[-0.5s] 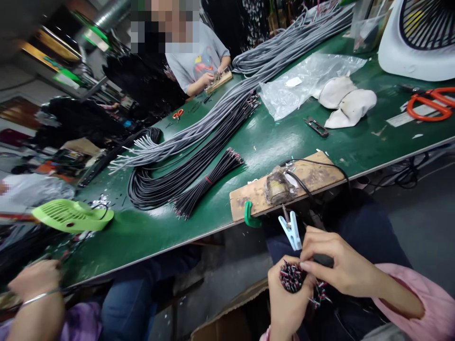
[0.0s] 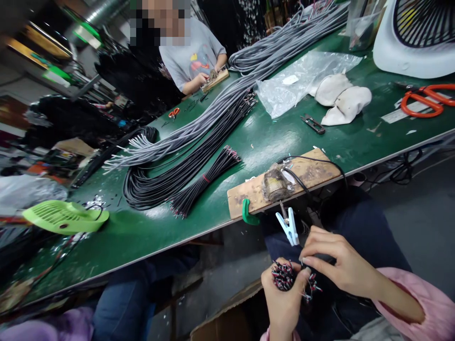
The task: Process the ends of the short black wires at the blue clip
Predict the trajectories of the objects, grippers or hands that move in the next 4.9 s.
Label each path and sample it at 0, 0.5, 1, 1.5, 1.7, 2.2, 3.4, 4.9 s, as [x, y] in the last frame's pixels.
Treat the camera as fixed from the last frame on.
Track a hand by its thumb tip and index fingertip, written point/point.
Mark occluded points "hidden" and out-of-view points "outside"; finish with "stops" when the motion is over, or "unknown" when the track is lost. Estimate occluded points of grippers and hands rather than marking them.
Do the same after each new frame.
bundle of short black wires with red and white ends: [284, 278] [282, 274] [280, 274] [276, 286] [269, 283] [274, 271] [288, 273] [289, 302]
left hand: [304, 267]/[299, 275] [303, 265]/[299, 273] [296, 265]/[286, 266] [303, 269]/[303, 275] [295, 258]/[295, 266] [295, 248]/[296, 254] [305, 263]/[301, 272] [312, 295]/[292, 293]
right hand: [304, 257]/[302, 265] [302, 261]/[300, 262] [301, 256]/[303, 265] [296, 224]/[294, 240] [286, 213]/[284, 229] [290, 210]/[286, 229] [298, 261]/[299, 263] [306, 295]/[314, 299]

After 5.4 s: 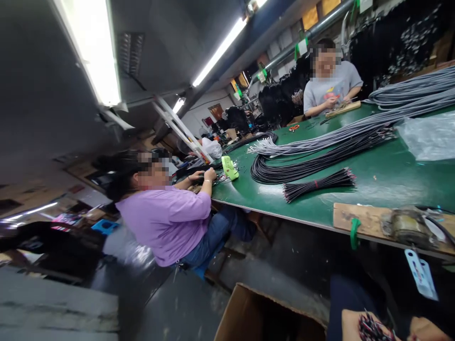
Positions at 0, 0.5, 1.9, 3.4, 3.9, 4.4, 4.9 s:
bundle of short black wires with red and white ends: [366, 325] [355, 303] [383, 300] [359, 333] [368, 337] [383, 328] [386, 330]

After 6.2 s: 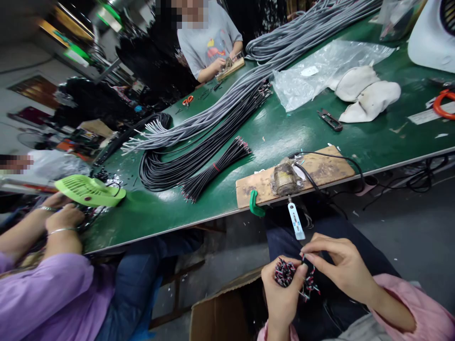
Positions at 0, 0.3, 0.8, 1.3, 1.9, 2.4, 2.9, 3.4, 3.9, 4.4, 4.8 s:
bundle of short black wires with red and white ends: [286, 274] [285, 274] [285, 269] [278, 273] [278, 262] [277, 268] [294, 271] [283, 274] [281, 271] [276, 256] [277, 262]
left hand: [302, 264]/[303, 270] [299, 263]/[302, 266] [305, 263]/[299, 266] [306, 261]/[304, 263] [300, 246]/[302, 249] [301, 253]/[303, 261] [313, 268]/[306, 269] [299, 265]/[298, 268] [309, 262]/[305, 265] [301, 246]/[300, 248] [302, 252]/[303, 256]
right hand: [306, 254]/[300, 255] [307, 258]/[300, 248] [306, 256]/[306, 264] [300, 214]/[301, 230] [295, 207]/[290, 223] [305, 224]/[301, 231] [298, 253]/[300, 261] [304, 252]/[301, 255] [301, 223]/[292, 234] [297, 207]/[288, 225] [301, 219]/[294, 229]

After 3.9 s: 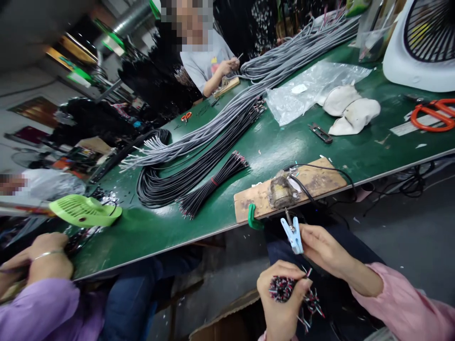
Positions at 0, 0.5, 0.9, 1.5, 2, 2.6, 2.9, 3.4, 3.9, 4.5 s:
bundle of short black wires with red and white ends: [282, 288] [276, 272] [278, 279] [293, 278] [289, 289] [282, 292] [284, 292] [282, 294] [275, 271] [281, 279]
left hand: [310, 277]/[306, 281] [301, 260]/[299, 262] [302, 267]/[303, 271] [311, 277]/[302, 278] [303, 283]/[292, 284] [300, 282]/[292, 289] [303, 284]/[297, 294] [307, 283]/[305, 286] [299, 259]/[297, 264] [301, 268]/[299, 280]
right hand: [299, 236]/[291, 248] [294, 220]/[287, 238] [299, 231]/[293, 242] [299, 267]/[302, 275] [305, 271]/[303, 277] [304, 274]/[306, 284] [302, 275]/[299, 283] [297, 242]/[293, 253] [293, 217]/[283, 233] [307, 245]/[308, 253]

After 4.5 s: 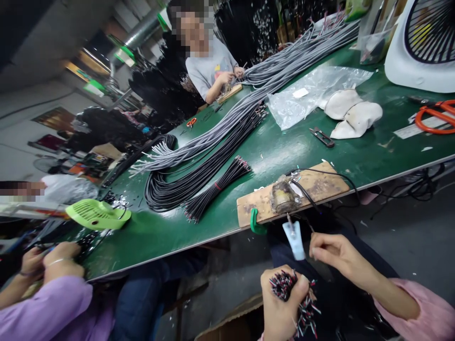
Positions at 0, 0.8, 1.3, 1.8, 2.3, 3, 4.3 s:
bundle of short black wires with red and white ends: [284, 285] [287, 293] [285, 290] [284, 286] [275, 295] [278, 287] [284, 285]
right hand: [310, 251]/[310, 259] [305, 271]/[308, 280] [309, 270]/[310, 279] [303, 264]/[308, 274] [297, 226]/[282, 239] [302, 236]/[296, 246] [303, 263]/[304, 274]

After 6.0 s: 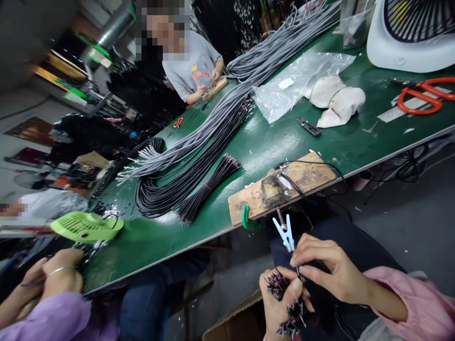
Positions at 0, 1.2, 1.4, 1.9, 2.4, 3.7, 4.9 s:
bundle of short black wires with red and white ends: [278, 285] [274, 282] [273, 282] [271, 271] [277, 280] [283, 286] [285, 282]
right hand: [301, 269]/[294, 272] [303, 232]/[305, 245] [287, 215]/[274, 235] [284, 212]/[274, 236] [297, 233]/[296, 240] [302, 267]/[305, 276] [303, 263]/[300, 269]

